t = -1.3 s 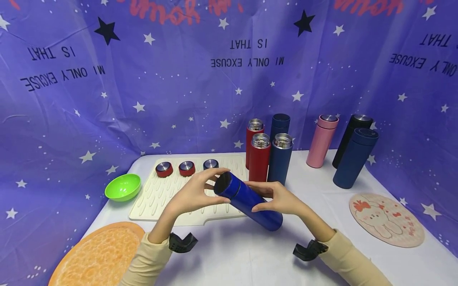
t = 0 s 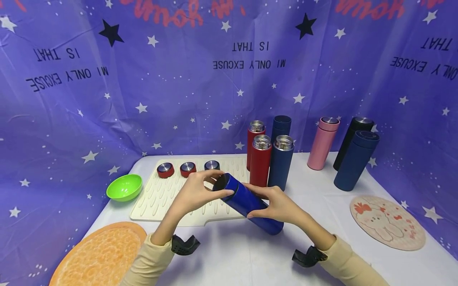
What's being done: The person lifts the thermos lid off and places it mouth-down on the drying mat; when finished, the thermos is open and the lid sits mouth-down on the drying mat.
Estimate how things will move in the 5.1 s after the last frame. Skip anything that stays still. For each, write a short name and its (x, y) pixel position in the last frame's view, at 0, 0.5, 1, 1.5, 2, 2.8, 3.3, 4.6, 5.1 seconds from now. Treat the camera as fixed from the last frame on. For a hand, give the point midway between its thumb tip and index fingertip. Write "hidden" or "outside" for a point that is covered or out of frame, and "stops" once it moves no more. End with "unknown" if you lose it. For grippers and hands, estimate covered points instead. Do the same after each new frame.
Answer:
glossy royal blue thermos body: (257, 209) (259, 211) (258, 212) (257, 212) (259, 211) (258, 213) (259, 211) (257, 196) (271, 184)
glossy royal blue lid with black top: (225, 185) (227, 192) (225, 192) (223, 191) (226, 192) (224, 195) (226, 192) (212, 174) (217, 173)
left hand: (228, 184) (230, 194) (230, 194) (230, 193) (228, 194) (229, 196) (227, 194) (215, 174) (220, 173)
right hand: (244, 201) (246, 203) (244, 205) (242, 205) (247, 203) (245, 205) (247, 203) (253, 192) (274, 178)

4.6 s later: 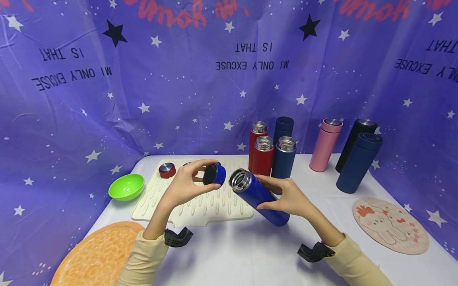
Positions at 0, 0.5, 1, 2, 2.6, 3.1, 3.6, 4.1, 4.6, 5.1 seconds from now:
glossy royal blue thermos body: (259, 197) (274, 185) (293, 178) (317, 172) (312, 167) (306, 167) stops
glossy royal blue lid with black top: (214, 175) (220, 174) (226, 169) (234, 166) stops
left hand: (217, 175) (222, 174) (229, 170) (236, 166) (238, 166) (238, 166) (238, 167) (237, 163) (235, 166) (227, 178)
right hand: (256, 193) (276, 179) (298, 174) (325, 167) (318, 163) (312, 163) (312, 166) (314, 164) (320, 159) (325, 151)

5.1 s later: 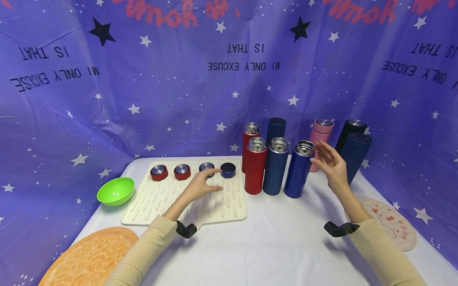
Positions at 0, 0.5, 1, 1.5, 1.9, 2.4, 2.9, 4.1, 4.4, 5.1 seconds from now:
matte navy lid with black top: (277, 123) (277, 123) (277, 123) (277, 123) (277, 123) (277, 123) (277, 123) (278, 124) (278, 125) (285, 115)
left hand: (220, 179) (206, 191) (188, 200) (177, 205) stops
right hand: (317, 151) (317, 133) (306, 120) (286, 115) (276, 112) (274, 114) (275, 122) (277, 125) (277, 126) (283, 116)

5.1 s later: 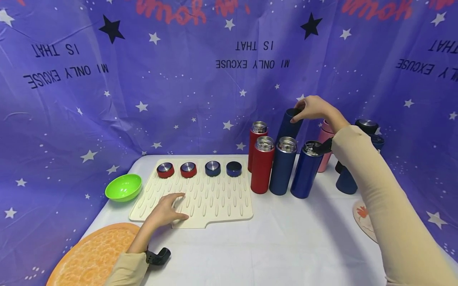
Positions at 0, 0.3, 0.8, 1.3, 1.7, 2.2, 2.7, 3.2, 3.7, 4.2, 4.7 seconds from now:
matte navy thermos body: (287, 132) (293, 128) (304, 116) (325, 91) (332, 96) (314, 133) (300, 168) (286, 200) (272, 209) (270, 212) (269, 213)
matte navy lid with black top: (294, 114) (300, 107) (317, 84) (346, 49) (353, 47) (337, 87) (321, 130) (299, 169) (281, 178) (276, 180) (272, 179)
right hand: (292, 115) (298, 107) (318, 81) (348, 45) (354, 42) (336, 84) (317, 129) (294, 168) (278, 179) (273, 181) (272, 179)

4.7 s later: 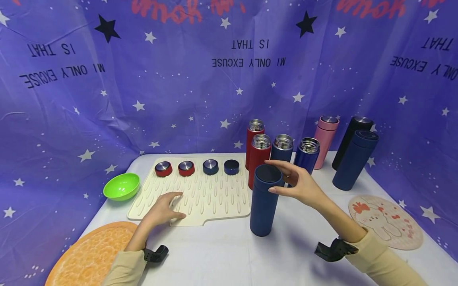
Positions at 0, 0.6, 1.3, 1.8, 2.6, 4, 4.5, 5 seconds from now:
matte navy thermos body: (264, 209) (264, 209) (257, 209) (248, 208) (240, 212) stops
matte navy lid with black top: (268, 176) (268, 177) (252, 174) (229, 178) (209, 193) stops
right hand: (268, 176) (267, 197) (257, 194) (242, 195) (228, 205) stops

